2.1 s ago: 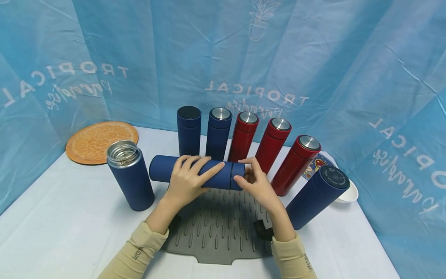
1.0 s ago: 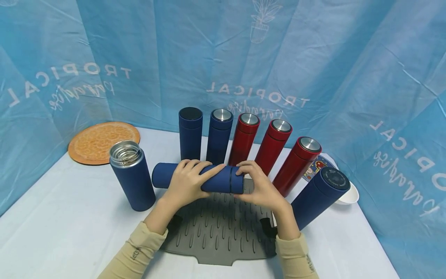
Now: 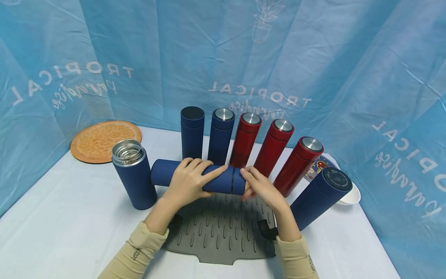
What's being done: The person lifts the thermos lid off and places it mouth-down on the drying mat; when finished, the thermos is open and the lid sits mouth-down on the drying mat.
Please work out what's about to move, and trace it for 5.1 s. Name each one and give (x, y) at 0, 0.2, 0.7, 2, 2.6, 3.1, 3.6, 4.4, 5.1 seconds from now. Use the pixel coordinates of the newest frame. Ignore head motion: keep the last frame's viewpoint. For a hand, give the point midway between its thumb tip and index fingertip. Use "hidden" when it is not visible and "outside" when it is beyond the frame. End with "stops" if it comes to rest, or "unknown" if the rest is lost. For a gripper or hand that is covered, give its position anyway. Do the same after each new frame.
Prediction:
navy thermos lid with black top: (239, 181) (240, 181) (239, 181) (240, 182) (242, 185) (242, 184) (242, 184) (243, 184) (257, 177)
right hand: (237, 172) (236, 174) (235, 176) (234, 178) (237, 175) (236, 176) (238, 172) (236, 179) (251, 176)

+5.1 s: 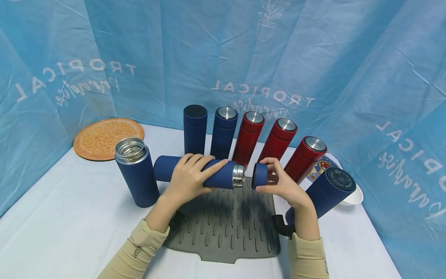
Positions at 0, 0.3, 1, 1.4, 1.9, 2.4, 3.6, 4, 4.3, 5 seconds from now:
navy blue thermos body: (198, 172) (198, 166) (183, 149) (176, 147) (172, 146) (169, 146) (163, 143) stops
navy thermos lid with black top: (260, 176) (259, 177) (257, 177) (256, 178) (256, 178) (254, 178) (234, 180) (216, 178) (209, 179) (208, 181)
left hand: (217, 175) (212, 167) (187, 144) (177, 138) (171, 136) (166, 136) (158, 133) (158, 133) unknown
right hand: (254, 175) (253, 175) (251, 175) (249, 175) (249, 176) (248, 176) (226, 175) (208, 175) (204, 177) (202, 179)

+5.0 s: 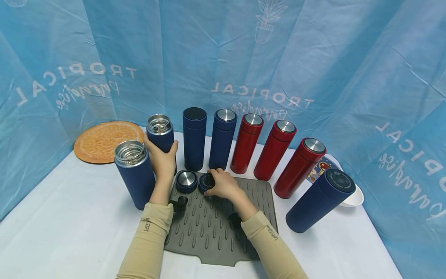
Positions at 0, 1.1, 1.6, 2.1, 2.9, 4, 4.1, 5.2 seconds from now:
navy blue thermos body: (194, 145) (194, 145) (194, 145) (194, 145) (194, 145) (194, 145) (194, 145) (201, 152)
navy thermos lid with black top: (194, 117) (194, 117) (194, 117) (194, 117) (194, 117) (194, 118) (195, 118) (204, 123)
left hand: (157, 136) (157, 136) (156, 135) (177, 136) (192, 134) (190, 131) (190, 132) (200, 137)
right hand: (201, 181) (241, 178) (249, 181) stops

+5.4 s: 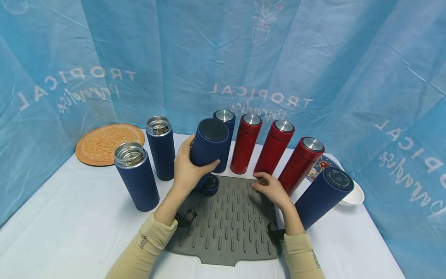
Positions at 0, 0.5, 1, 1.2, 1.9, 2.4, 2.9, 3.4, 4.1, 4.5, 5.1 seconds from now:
navy blue thermos body: (204, 159) (203, 171) (202, 174) (202, 174) (206, 175) (203, 175) stops
navy thermos lid with black top: (213, 136) (239, 160) (246, 174) (246, 176) (250, 180) (248, 179) stops
left hand: (204, 147) (219, 165) (223, 174) (222, 176) (219, 176) (216, 176) stops
right hand: (247, 180) (248, 171) (251, 165) (246, 168) (243, 172) (240, 171) (240, 176) (238, 183) (246, 168) (244, 173) (240, 177)

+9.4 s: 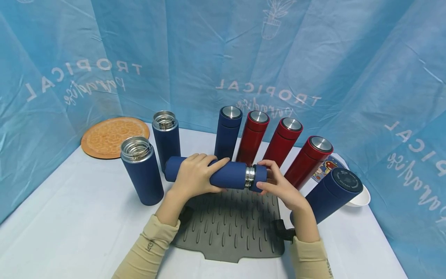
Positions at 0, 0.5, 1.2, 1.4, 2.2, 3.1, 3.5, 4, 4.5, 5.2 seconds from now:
navy blue thermos body: (208, 173) (208, 169) (210, 156) (203, 153) (201, 149) (200, 148) (200, 142) (200, 139) stops
navy thermos lid with black top: (260, 178) (265, 175) (260, 180) (260, 181) (257, 182) (256, 182) (255, 183) (255, 183) (254, 183) (241, 179)
left hand: (222, 175) (219, 169) (211, 155) (206, 149) (202, 142) (200, 143) (197, 137) (195, 131) unknown
right hand: (254, 173) (261, 168) (254, 174) (253, 175) (251, 176) (251, 176) (249, 177) (249, 177) (248, 177) (234, 177)

